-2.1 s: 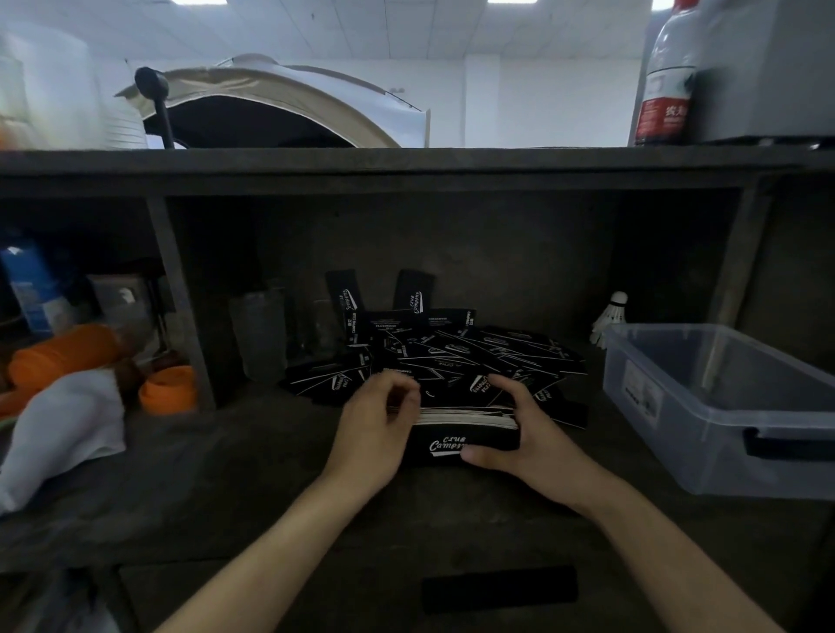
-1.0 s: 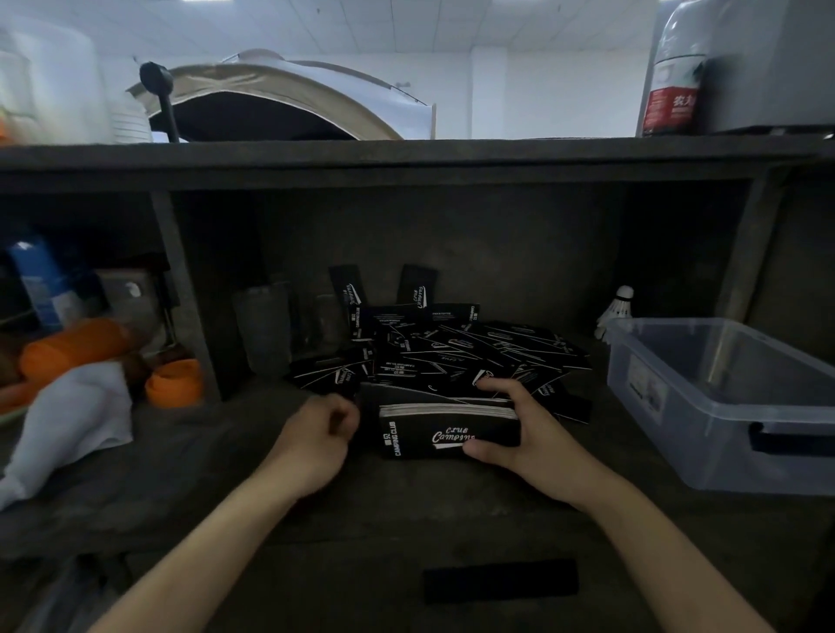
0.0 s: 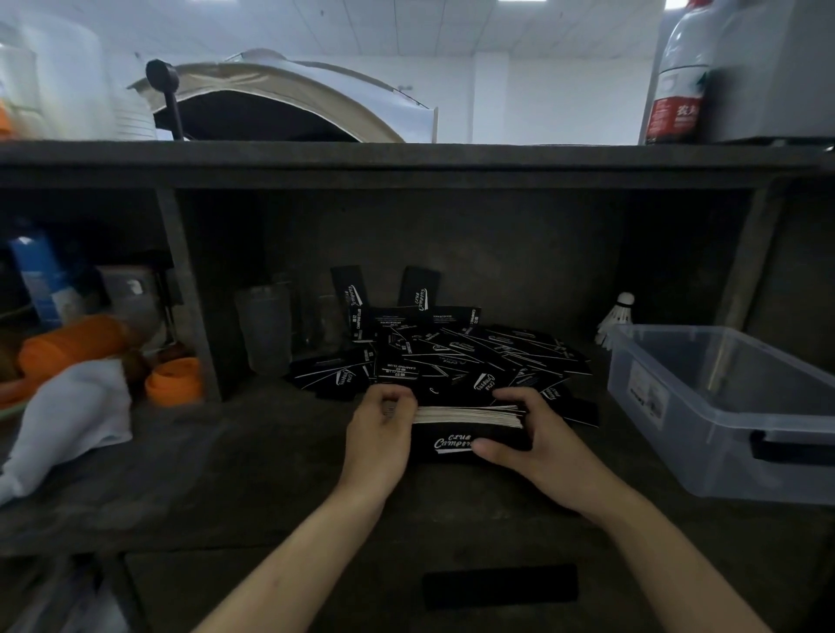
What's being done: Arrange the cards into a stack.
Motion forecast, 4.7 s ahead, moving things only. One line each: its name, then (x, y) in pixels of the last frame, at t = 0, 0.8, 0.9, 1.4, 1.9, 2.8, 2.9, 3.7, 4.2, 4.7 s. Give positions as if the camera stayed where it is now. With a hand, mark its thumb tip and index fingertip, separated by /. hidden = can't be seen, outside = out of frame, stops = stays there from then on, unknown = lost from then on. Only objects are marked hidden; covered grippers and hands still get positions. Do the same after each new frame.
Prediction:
stack of black cards: (459, 432) (463, 430) (466, 429) (463, 433) (464, 433) (468, 434) (468, 434) (466, 435) (476, 437) (469, 439)
black printed card: hidden hidden hidden hidden hidden (497, 390) (493, 384) (440, 393) hidden hidden
left hand: (409, 392)/(418, 390) (455, 387)/(445, 405) (456, 385)/(446, 399) (412, 401)/(434, 394) (430, 398)/(442, 403) (501, 361)/(501, 367) (491, 346)/(493, 352) (405, 361)/(427, 375) (428, 373)/(387, 358) (410, 347)/(394, 360)
right hand: (476, 452)/(492, 395) (470, 446)/(492, 374) (473, 447)/(487, 394) (479, 447)/(485, 411) (473, 446)/(490, 407) (477, 447)/(499, 403) (476, 448)/(489, 409) (477, 448)/(484, 411) (491, 449)/(491, 428) (483, 450)/(484, 428)

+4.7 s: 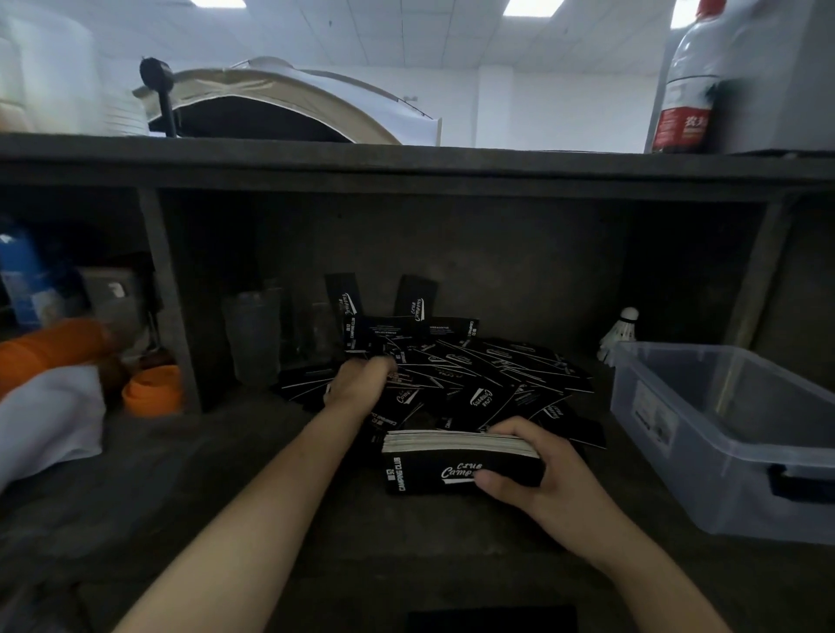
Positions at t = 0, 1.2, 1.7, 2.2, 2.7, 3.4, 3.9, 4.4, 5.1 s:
few black printed cards: hidden hidden hidden hidden (391, 404) (441, 415) hidden hidden hidden
left hand: (403, 360)/(387, 372) (409, 413)/(425, 412) (434, 418)/(443, 416) (399, 388)/(334, 365) (385, 436)/(376, 409) (393, 409)/(408, 430) (426, 415)/(428, 410) (411, 411)/(432, 408) (426, 392)/(367, 385)
right hand: (476, 476)/(479, 452) (470, 483)/(481, 411) (471, 481)/(474, 428) (479, 482)/(481, 450) (480, 479)/(482, 444) (476, 488)/(494, 438) (460, 499)/(484, 405) (464, 505)/(481, 429) (462, 500)/(475, 443)

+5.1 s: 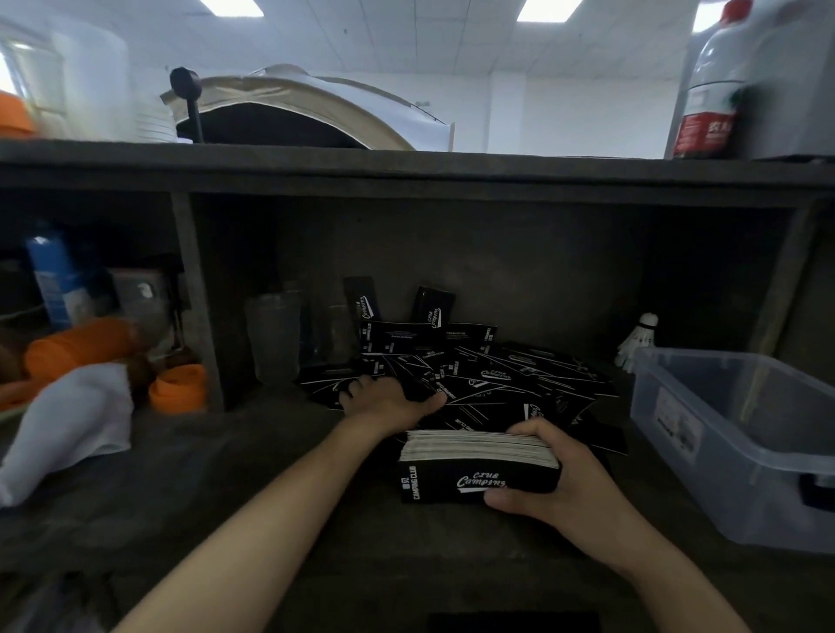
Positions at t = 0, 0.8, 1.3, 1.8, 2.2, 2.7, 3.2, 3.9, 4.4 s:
bunch of black printed cards: hidden hidden (434, 370) (362, 352) (366, 401) (419, 416) (475, 418) hidden hidden
left hand: (445, 395)/(386, 387) (464, 392)/(420, 361) (426, 373)/(420, 362) (319, 349)/(322, 307) (330, 408)/(351, 379) (381, 422)/(404, 397) (438, 403)/(456, 412) (438, 415)/(455, 406) (431, 413)/(454, 404)
right hand: (485, 504)/(497, 447) (489, 502)/(500, 450) (488, 503)/(501, 450) (488, 503)/(500, 451) (487, 506)/(499, 453) (485, 507)/(501, 442) (484, 505)/(508, 406) (489, 504)/(537, 386) (492, 502)/(537, 395)

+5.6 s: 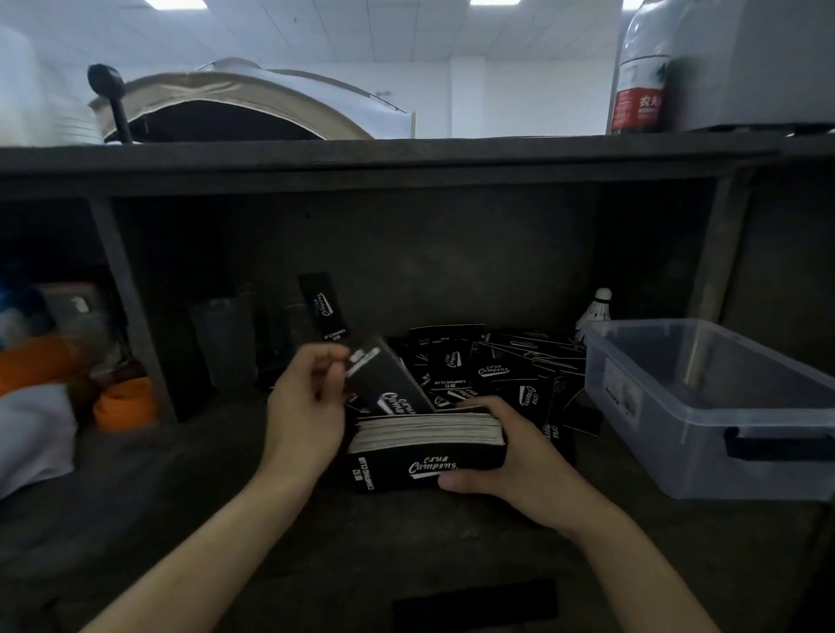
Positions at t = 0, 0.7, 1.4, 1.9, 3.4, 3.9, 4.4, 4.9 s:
black printed card: hidden hidden (463, 388) (343, 434) hidden hidden hidden hidden
left hand: (337, 365)/(349, 353) (411, 391)/(428, 383) (452, 348)/(459, 354) (310, 430)/(328, 426) (486, 402)/(486, 408) (362, 330)/(376, 329) (363, 371)/(387, 391) (393, 391)/(402, 388)
right hand: (446, 489)/(455, 417) (443, 486)/(475, 378) (444, 485)/(468, 385) (443, 495)/(454, 417) (443, 486)/(465, 386) (442, 489)/(459, 392) (440, 489)/(452, 419) (441, 479)/(455, 421)

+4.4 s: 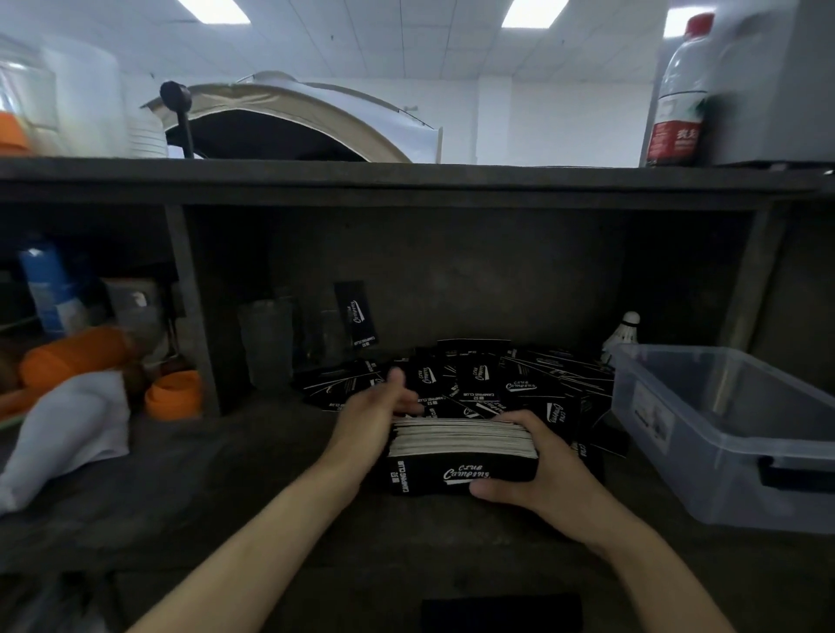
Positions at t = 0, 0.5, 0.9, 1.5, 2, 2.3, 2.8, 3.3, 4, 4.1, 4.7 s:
bunch of black printed cards: hidden hidden hidden hidden (443, 347) (383, 325) (423, 396) (435, 382) (450, 399) (449, 397) (435, 393)
left hand: (403, 378)/(424, 399) (430, 399)/(437, 397) (441, 382)/(393, 369) (469, 388)/(439, 388) (446, 381)/(436, 372) (371, 356)/(370, 332) (381, 400)/(429, 371) (396, 383)/(428, 351) (425, 385)/(436, 364) (431, 393)/(434, 366) (388, 394)/(412, 389)
right hand: (474, 496)/(486, 430) (475, 486)/(489, 431) (473, 486)/(487, 433) (475, 487)/(492, 435) (477, 487)/(492, 433) (479, 487)/(493, 433) (473, 490)/(510, 395) (476, 490)/(502, 401) (473, 499)/(497, 400) (475, 495)/(490, 420) (473, 490)/(483, 416)

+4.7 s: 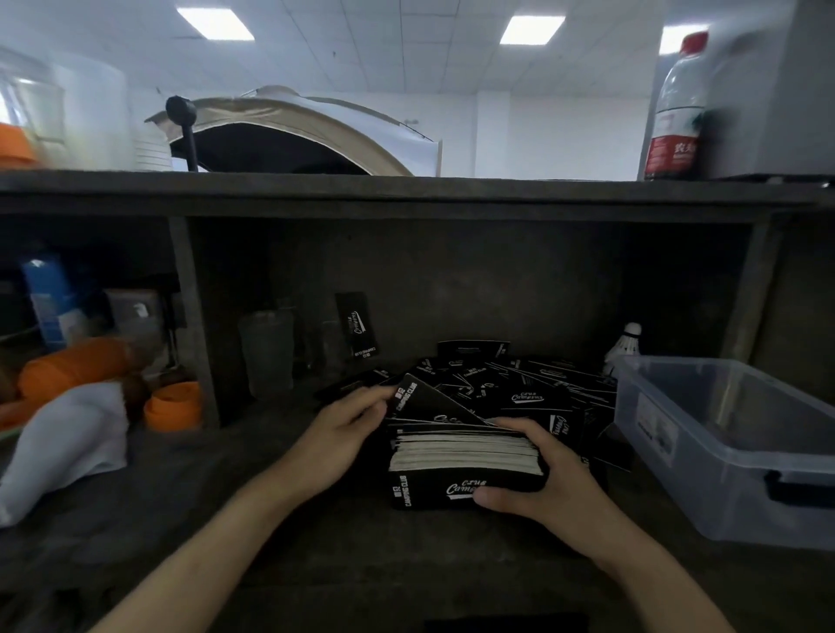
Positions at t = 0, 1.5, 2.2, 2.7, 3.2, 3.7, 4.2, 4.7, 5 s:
black printed card: hidden hidden (494, 394) (384, 405) hidden hidden hidden hidden hidden
black printed card: hidden hidden hidden hidden hidden hidden hidden (422, 402) (442, 413)
left hand: (389, 406)/(413, 400) (518, 424)/(522, 419) (484, 364)/(490, 364) (332, 404)/(350, 400) (448, 412)/(438, 398) (388, 401)/(415, 401) (414, 429)/(423, 423) (355, 398)/(368, 399) (374, 435)/(389, 420)
right hand: (475, 505)/(485, 428) (471, 493)/(518, 399) (477, 498)/(497, 425) (476, 500)/(493, 439) (469, 497)/(494, 400) (477, 504)/(492, 415) (472, 502)/(491, 422) (477, 502)/(490, 432) (475, 500)/(493, 437)

